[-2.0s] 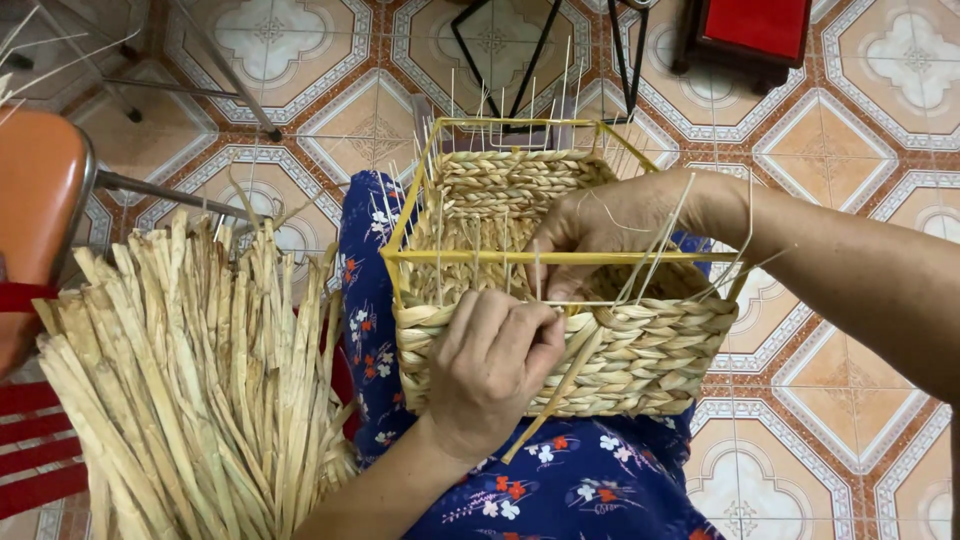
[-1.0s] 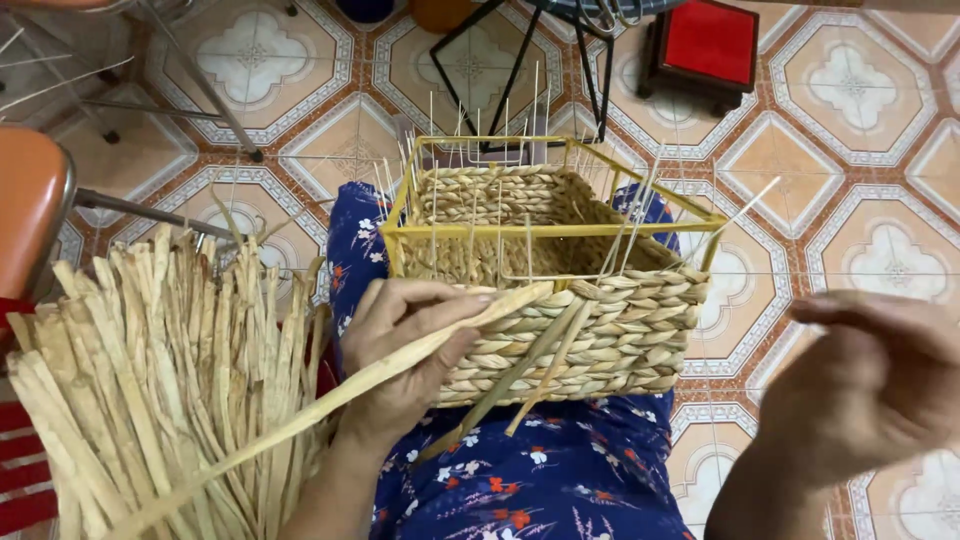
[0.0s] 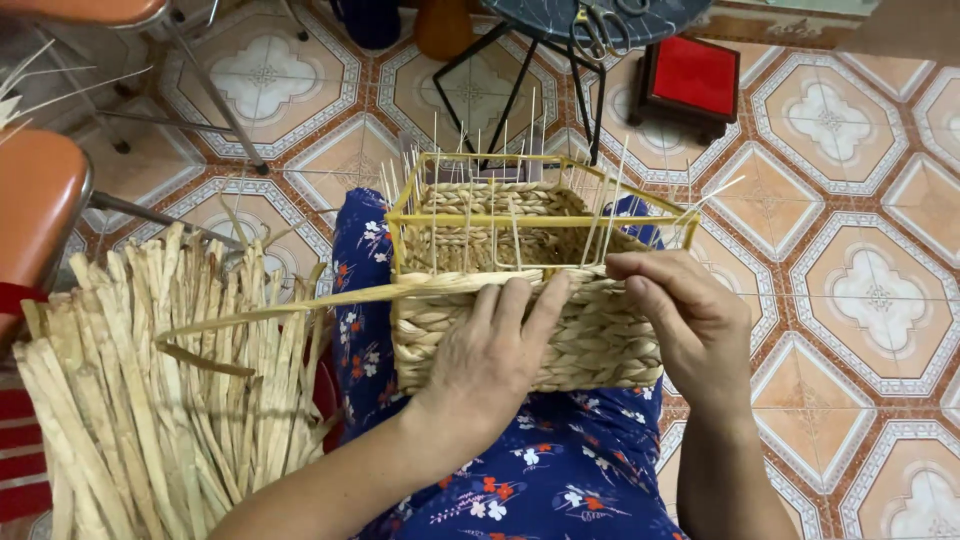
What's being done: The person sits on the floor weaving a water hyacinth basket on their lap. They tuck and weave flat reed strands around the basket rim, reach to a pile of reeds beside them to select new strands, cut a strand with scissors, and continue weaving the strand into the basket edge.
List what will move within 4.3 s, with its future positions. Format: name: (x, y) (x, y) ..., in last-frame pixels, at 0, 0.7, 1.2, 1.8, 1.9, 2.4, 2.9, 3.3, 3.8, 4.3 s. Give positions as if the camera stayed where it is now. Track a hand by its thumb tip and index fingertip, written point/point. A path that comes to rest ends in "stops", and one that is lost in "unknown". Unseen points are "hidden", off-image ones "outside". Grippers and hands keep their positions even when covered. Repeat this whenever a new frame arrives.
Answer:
long yellowish reed strand with bent tip: (322, 301) (268, 356) (292, 417) (294, 412) (278, 418) (286, 173) (336, 330) (360, 311) (400, 313) (450, 264)
darker tapered reed strand: hidden (499, 116) (410, 222) (362, 254) (358, 257) (293, 233) (300, 323) (450, 363) (441, 379) (437, 362)
left hand: (543, 357)/(553, 275) (510, 286)/(494, 268) (530, 313)/(538, 289) (467, 322)/(489, 253) (460, 320)/(472, 256) (469, 299)/(461, 261) (484, 313)/(490, 293) (463, 293)/(457, 269) (463, 238)/(462, 239) (458, 292)/(430, 242)
right hand: (637, 278)/(623, 260) (530, 260)/(544, 242) (531, 261)/(527, 246) (555, 256)/(552, 232) (590, 234)/(574, 233) (506, 265)/(510, 248) (520, 256)/(522, 241) (517, 262)/(518, 249) (527, 255)/(526, 241) (491, 272)/(487, 247)

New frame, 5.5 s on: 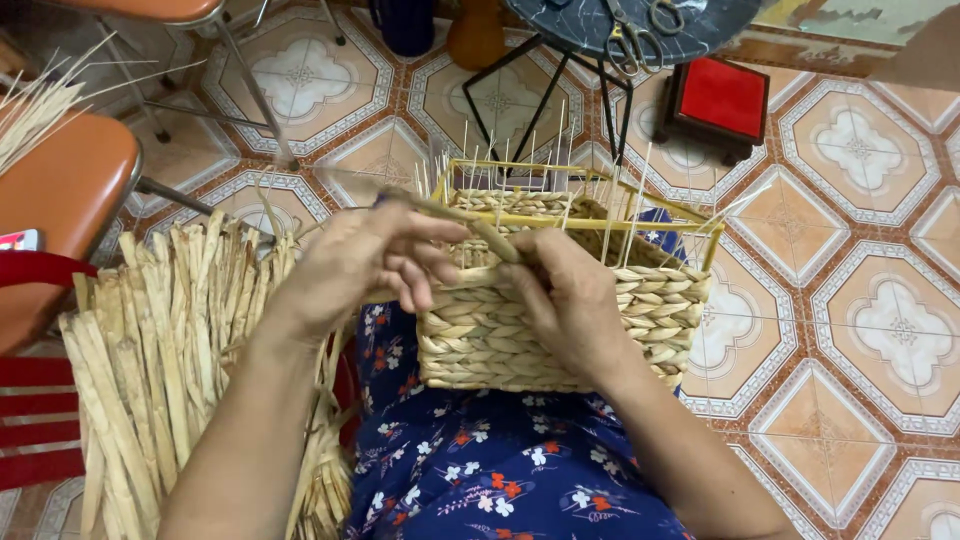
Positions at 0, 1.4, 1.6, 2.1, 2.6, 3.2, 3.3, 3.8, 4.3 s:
long yellowish reed strand with bent tip: (465, 278) (287, 343) (357, 244) (352, 304) (414, 280) (417, 287) (421, 287) (394, 330) (402, 325)
darker tapered reed strand: (442, 213) (337, 250) (293, 230) (318, 272) (405, 303) (425, 267) (392, 210) (434, 209) (394, 253)
left hand: (398, 192)/(461, 223) (449, 295)/(439, 267) (466, 291)/(439, 268) (474, 262)/(476, 255) (397, 290)/(383, 293) (426, 280)/(412, 257) (431, 288)/(403, 274) (423, 254)/(435, 236) (401, 258)/(413, 257)
right hand: (503, 272)/(515, 252) (474, 299)/(470, 248) (479, 263)/(480, 247) (503, 246)/(497, 242) (470, 261)/(473, 253) (445, 280)/(445, 254) (450, 269)/(456, 247) (470, 300)/(454, 252) (475, 293)/(466, 258)

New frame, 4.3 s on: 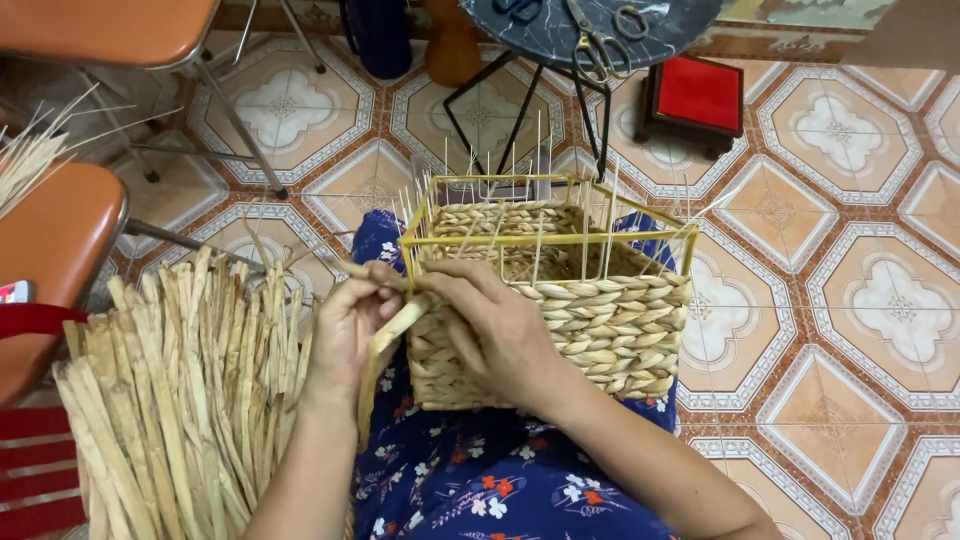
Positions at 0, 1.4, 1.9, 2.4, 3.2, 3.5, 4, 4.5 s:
woven basket with yellow wire frame: (543, 293) (548, 318) (560, 272) (531, 254) (551, 275) (541, 271) (536, 266) (547, 265)
large metal scissors with yellow-marked handles: (590, 40) (597, 55) (678, 14) (810, 303) (656, 346) (634, 316) (601, 289) (651, 303)
long yellowish reed strand with bent tip: (378, 345) (439, 390) (399, 354) (401, 404) stops
darker tapered reed strand: (365, 273) (345, 369) (345, 283) (365, 259) stops
left hand: (374, 276)/(387, 274) (374, 362)/(404, 359) (380, 280)/(408, 276) (296, 272)/(289, 267) (484, 251)/(473, 242) (522, 232)/(506, 225) (510, 220)/(499, 211) (551, 203)/(550, 169)
right hand: (444, 309)/(430, 275) (608, 75)/(621, 51) (664, 46)/(671, 1) (839, 348)/(835, 243) (669, 399)/(671, 326) (659, 374)/(661, 291) (626, 338)/(627, 267) (665, 366)/(671, 285)

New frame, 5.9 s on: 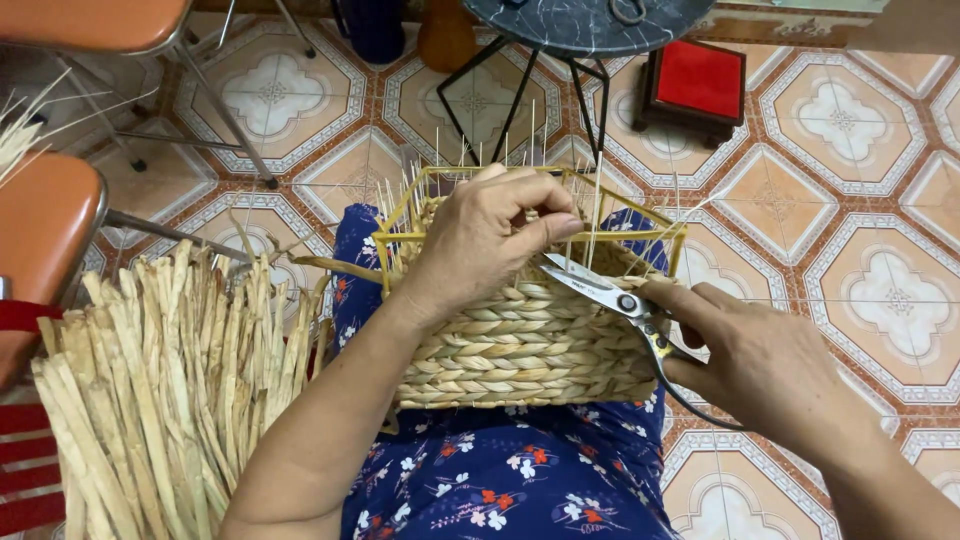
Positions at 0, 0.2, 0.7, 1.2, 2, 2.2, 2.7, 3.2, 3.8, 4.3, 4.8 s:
large metal scissors with yellow-marked handles: (633, 309) (638, 318) (688, 354) (659, 303) (606, 388) (518, 380) (503, 375) (496, 362) (561, 360) (564, 366) (562, 374)
left hand: (582, 228)/(569, 222) (578, 221)/(564, 218) (540, 170)/(528, 178) (621, 247)/(615, 228) (428, 239)/(443, 219) (443, 305)/(463, 281) (447, 299)/(465, 284) (497, 293)/(458, 262) (493, 292)/(473, 261) (509, 292)/(503, 263) (467, 277)/(457, 271)
right hand: (657, 366)/(648, 290) (654, 374)/(647, 296) (688, 414)/(700, 340) (662, 359)/(666, 279) (597, 421)/(613, 336) (539, 418)/(524, 341) (558, 402)/(502, 333) (540, 366)/(499, 323) (611, 387)/(571, 325) (612, 390)/(572, 329) (603, 382)/(568, 336)

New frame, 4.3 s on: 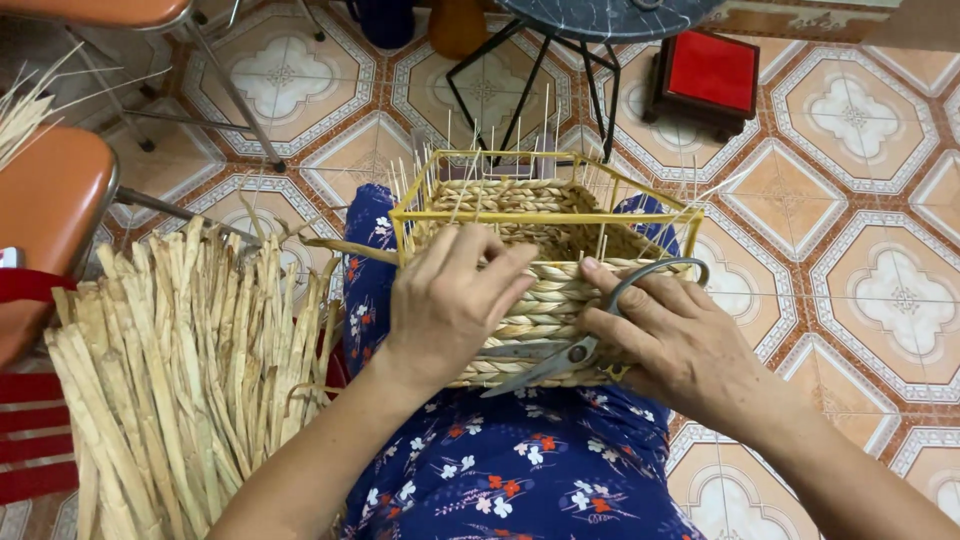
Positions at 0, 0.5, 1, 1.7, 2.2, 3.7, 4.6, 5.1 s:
woven basket with yellow wire frame: (540, 270) (537, 270) (539, 267) (558, 282) (543, 274) stops
large metal scissors with yellow-marked handles: (579, 353) (576, 361) (554, 337) (704, 360) (696, 364) (698, 348) (479, 397) (318, 433)
long pale flat reed strand: hidden hidden hidden hidden hidden (151, 330) outside outside
left hand: (527, 276)/(523, 247) (485, 261)/(476, 253) (493, 247)/(488, 229) (400, 341)/(393, 310) (239, 398)/(237, 390) (170, 340)/(180, 336) outside outside
right hand: (626, 379)/(589, 316) (617, 371)/(584, 322) (597, 365)/(565, 295) (668, 386)/(702, 348) (652, 388)/(678, 354) (662, 381)/(694, 352) (718, 341)/(713, 306) (333, 480)/(318, 432)

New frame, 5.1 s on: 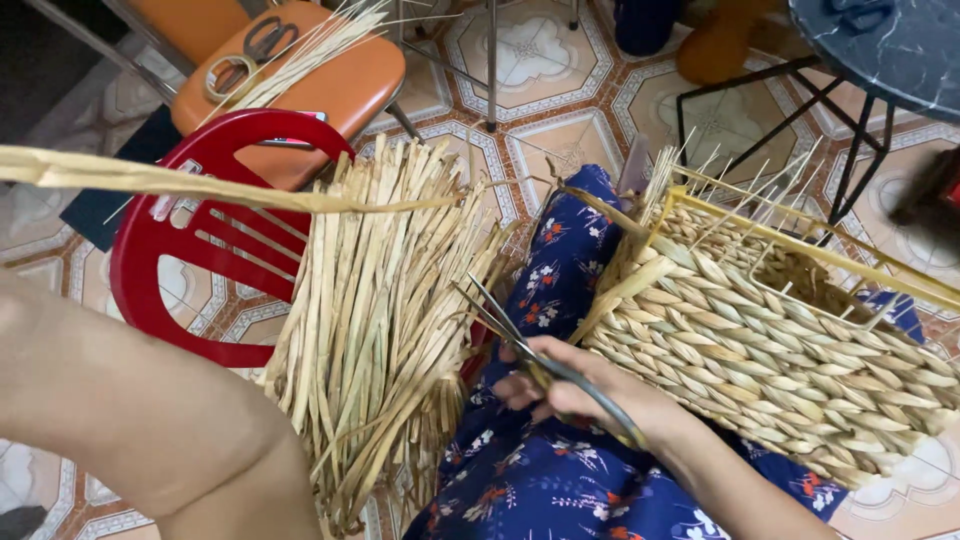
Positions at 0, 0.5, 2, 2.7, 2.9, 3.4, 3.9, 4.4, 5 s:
woven basket with yellow wire frame: (765, 322) (765, 322) (765, 322) (765, 322) (765, 322) (765, 322) (765, 322) (755, 303) (777, 301)
large metal scissors with yellow-marked handles: (533, 357) (490, 320) (450, 319) (442, 324) (461, 341) outside outside (927, 91) outside
long pale flat reed strand: (195, 185) hidden (424, 330) (426, 361) (411, 367) (507, 122) (832, 116) (760, 207) (800, 157)
right hand: (556, 401)/(514, 357) (504, 310)/(465, 325) (431, 341)/(430, 311) (431, 339)/(429, 336) (454, 351)/(454, 331) (938, 439)/(910, 300) outside (897, 128)/(935, 105) outside

